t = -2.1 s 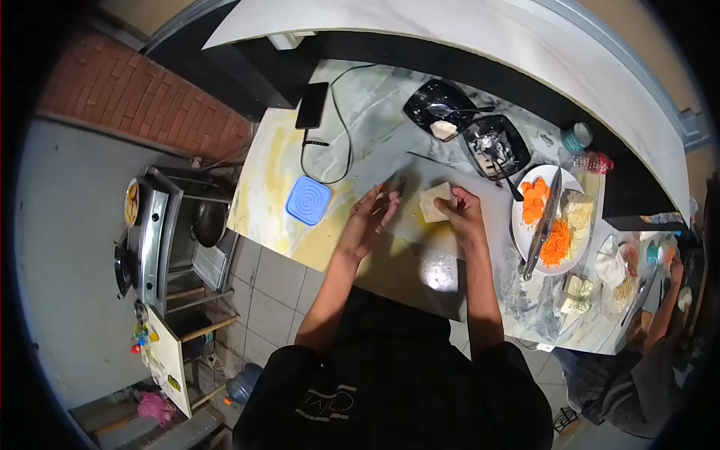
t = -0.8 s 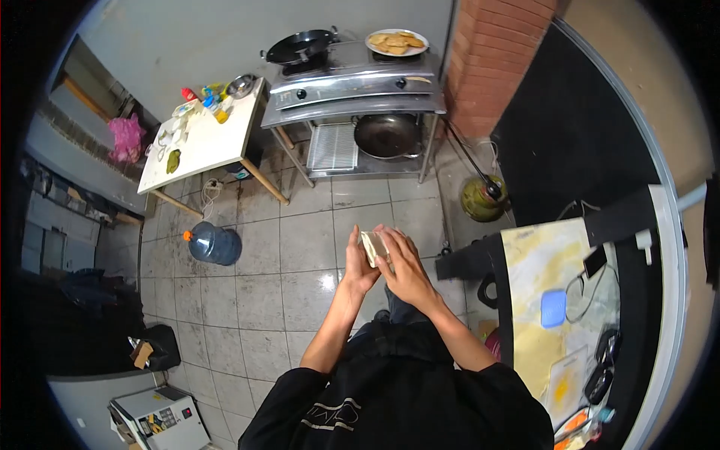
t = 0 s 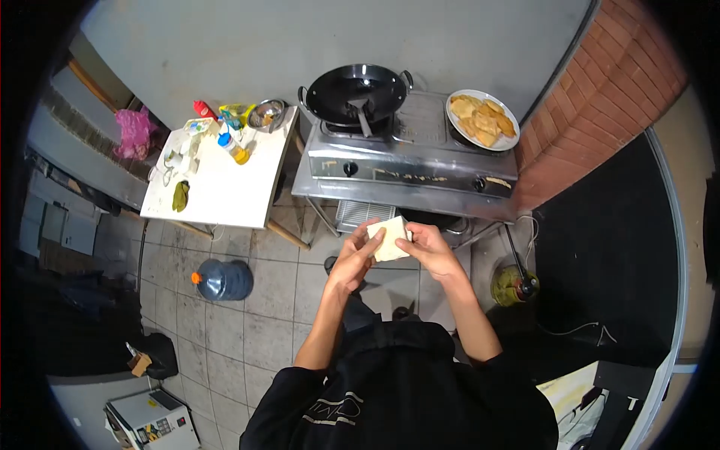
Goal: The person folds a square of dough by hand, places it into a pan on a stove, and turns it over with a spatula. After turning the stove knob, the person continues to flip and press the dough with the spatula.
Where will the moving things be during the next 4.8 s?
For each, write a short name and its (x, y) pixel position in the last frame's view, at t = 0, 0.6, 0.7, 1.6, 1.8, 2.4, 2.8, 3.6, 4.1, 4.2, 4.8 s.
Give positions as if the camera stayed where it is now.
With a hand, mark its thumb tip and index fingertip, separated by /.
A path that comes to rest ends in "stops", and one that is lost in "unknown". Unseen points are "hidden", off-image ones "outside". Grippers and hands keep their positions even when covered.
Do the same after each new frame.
folded square of dough: (389, 238) (313, 121) (307, 113) (321, 83) (325, 89) (356, 111) (353, 83) (350, 94) (356, 104) stops
slotted metal spatula: (362, 117) (350, 104) (355, 110) (370, 93) (376, 84) (399, 89) (386, 78) (370, 87) (369, 83) (373, 83) (363, 87)
left hand: (378, 232)/(375, 220) (314, 126)/(319, 122) (308, 118)/(311, 113) (320, 91)/(322, 87) (331, 98)/(328, 89) (359, 115)/(363, 106) (324, 67)/(326, 55) (299, 97)/(294, 97) (302, 98)/(297, 101) stops
right hand: (396, 240)/(391, 234) (369, 143)/(379, 145) (372, 145)/(382, 144) (385, 116)/(391, 125) (396, 109)/(400, 119) (415, 115)/(417, 126) (410, 107)/(415, 117) (393, 109)/(401, 116) (390, 104)/(397, 114) (395, 104)/(398, 117) (394, 101)/(385, 116)

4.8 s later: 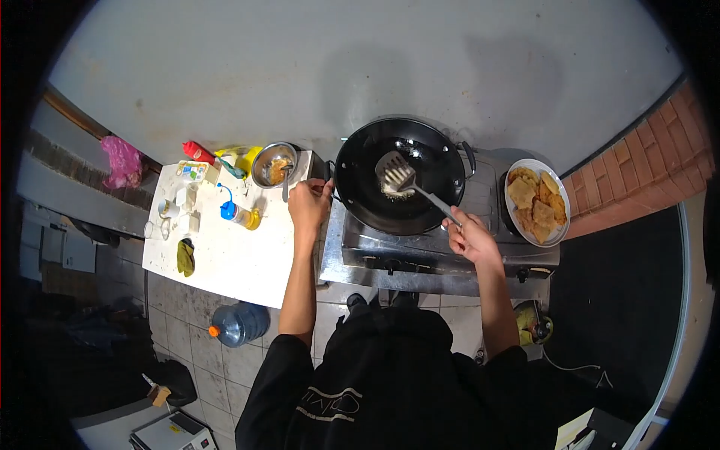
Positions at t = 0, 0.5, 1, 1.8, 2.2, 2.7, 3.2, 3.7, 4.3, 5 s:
slotted metal spatula: (424, 193) (435, 203) (434, 204) (413, 192) (412, 192) (411, 196) (413, 195) (413, 196) (416, 196) (417, 190)
right hand: (457, 203)/(444, 222) (471, 208)/(462, 229) (463, 217)/(457, 215) (443, 186)/(439, 188) (436, 192)/(436, 192) (429, 197)/(433, 199) (432, 197)/(436, 198) (435, 199)/(439, 199) (438, 199)/(442, 199) (437, 191)/(440, 190)

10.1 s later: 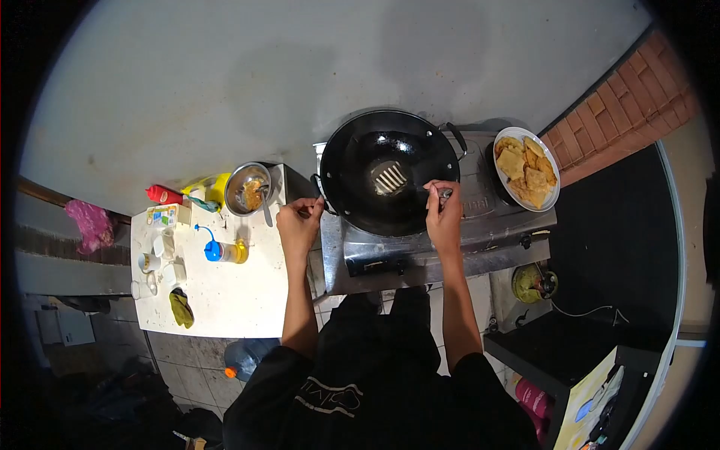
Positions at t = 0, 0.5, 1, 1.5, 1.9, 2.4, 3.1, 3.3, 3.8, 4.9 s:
slotted metal spatula: (414, 188) (414, 186) (415, 188) (416, 180) (414, 186) (415, 187) (420, 183) (416, 189) (417, 187) (432, 168)
right hand: (433, 187)/(435, 186) (428, 184)/(433, 183) (430, 187)/(433, 185) (435, 179)/(439, 176) (433, 184)/(437, 182) (432, 186)/(435, 184) (443, 183)/(446, 180) (434, 186)/(437, 185) (437, 186)/(439, 183) (445, 155)/(449, 153)

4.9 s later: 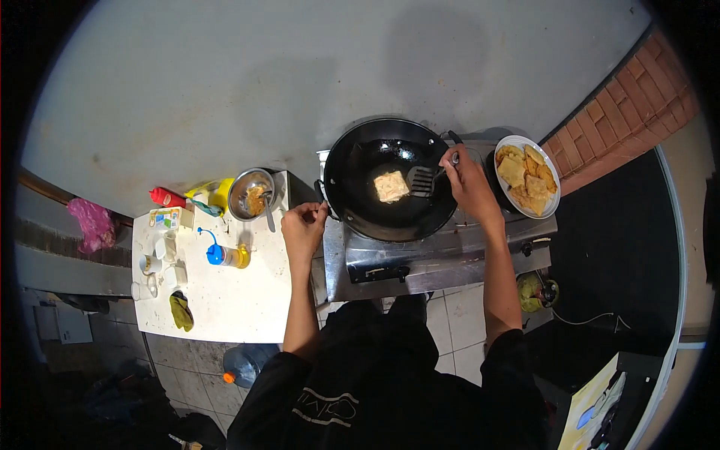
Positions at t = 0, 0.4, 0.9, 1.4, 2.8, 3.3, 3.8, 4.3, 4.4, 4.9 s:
folded square of dough: (390, 187) (382, 186) (385, 181) (364, 170) (390, 187) stops
slotted metal spatula: (434, 174) (427, 180) (424, 176) (402, 151) (418, 189) (417, 191) (423, 185) (432, 197) (427, 199) (423, 197)
right hand: (446, 162)/(450, 160) (447, 165)/(448, 166) (440, 153)/(443, 155) (416, 123)/(422, 127) (435, 177)/(438, 178) (438, 187)/(441, 183) (446, 184)/(449, 182) (455, 195)/(457, 192) (449, 196)/(452, 193) (445, 195)/(448, 192)

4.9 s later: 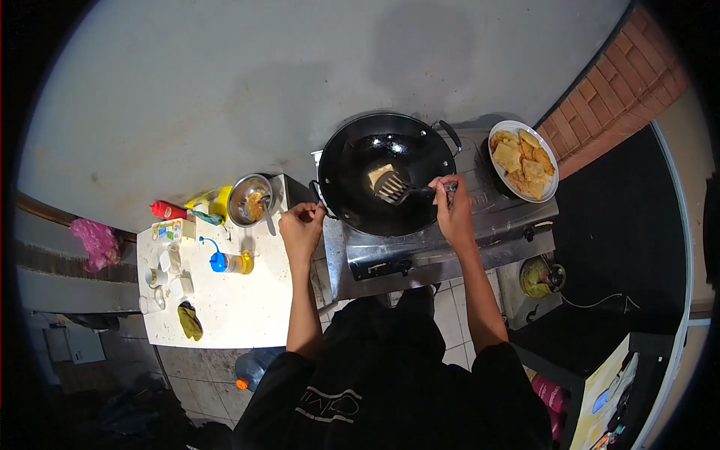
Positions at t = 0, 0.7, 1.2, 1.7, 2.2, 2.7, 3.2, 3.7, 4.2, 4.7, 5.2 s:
slotted metal spatula: (417, 189) (415, 183) (412, 185) (413, 181) (410, 184) (417, 174) (431, 184) (437, 201) (437, 195) stops
right hand: (439, 185)/(442, 182) (435, 179)/(438, 177) (435, 181)/(437, 179) (436, 175)/(438, 174) (431, 181)/(434, 180) (444, 173)/(446, 171) (456, 184)/(455, 178) (481, 222)/(470, 215) (471, 219)/(468, 216) (469, 216)/(467, 212) (473, 223)/(473, 217)

